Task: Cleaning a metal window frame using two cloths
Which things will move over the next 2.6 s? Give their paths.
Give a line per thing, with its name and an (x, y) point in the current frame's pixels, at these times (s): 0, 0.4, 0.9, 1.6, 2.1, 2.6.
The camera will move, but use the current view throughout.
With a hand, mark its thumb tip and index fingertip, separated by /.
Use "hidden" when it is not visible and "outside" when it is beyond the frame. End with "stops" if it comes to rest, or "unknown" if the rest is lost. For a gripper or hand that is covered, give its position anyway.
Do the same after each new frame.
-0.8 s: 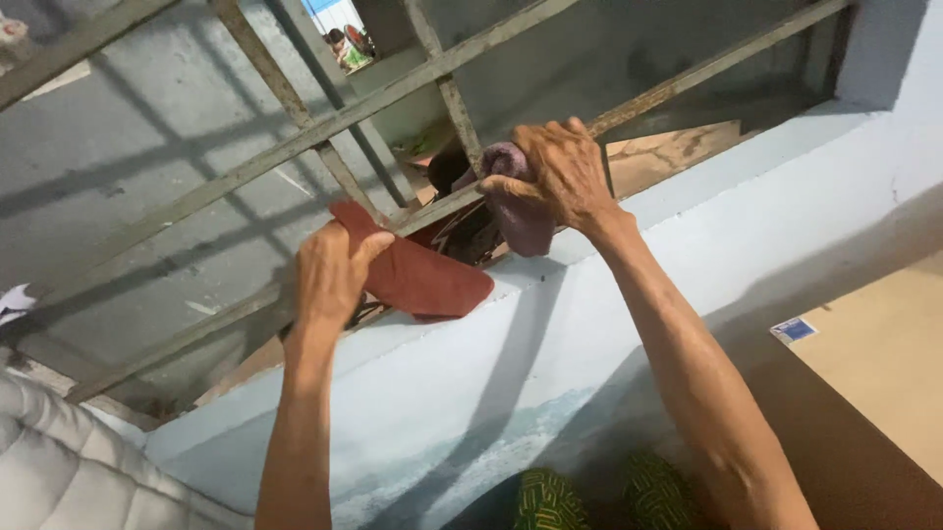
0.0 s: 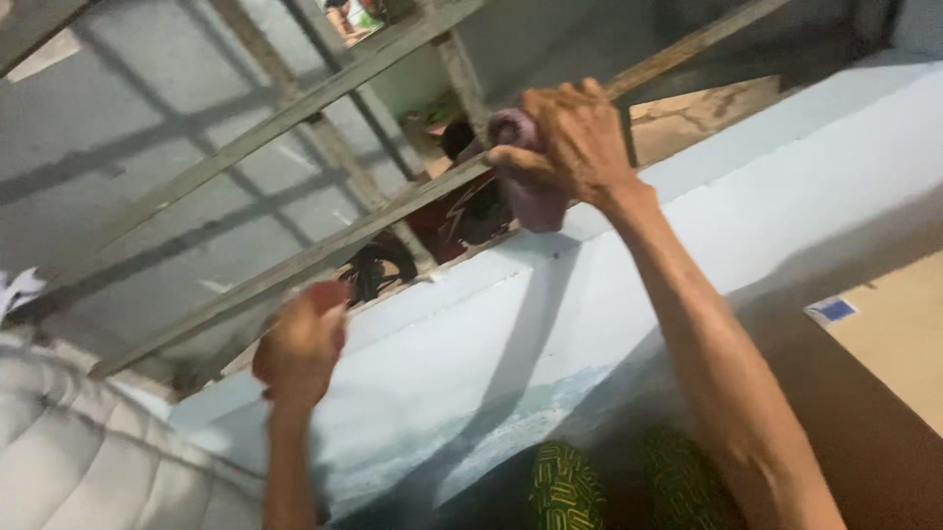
reddish-brown cloth: (302, 333) (321, 335) (199, 406) (186, 417) (185, 416) (194, 416)
mauve cloth: (528, 174) (536, 170) (528, 173) (520, 169) (391, 306) (348, 317)
left hand: (332, 309)/(329, 300) (398, 303)/(383, 304) (286, 335)/(292, 332) (235, 356)/(231, 375) (244, 348)/(238, 362) (249, 349)/(239, 364)
right hand: (486, 159)/(537, 128) (500, 156)/(539, 123) (492, 161)/(534, 122) (505, 142)/(518, 130) (375, 338)/(382, 341) (319, 348)/(320, 345)

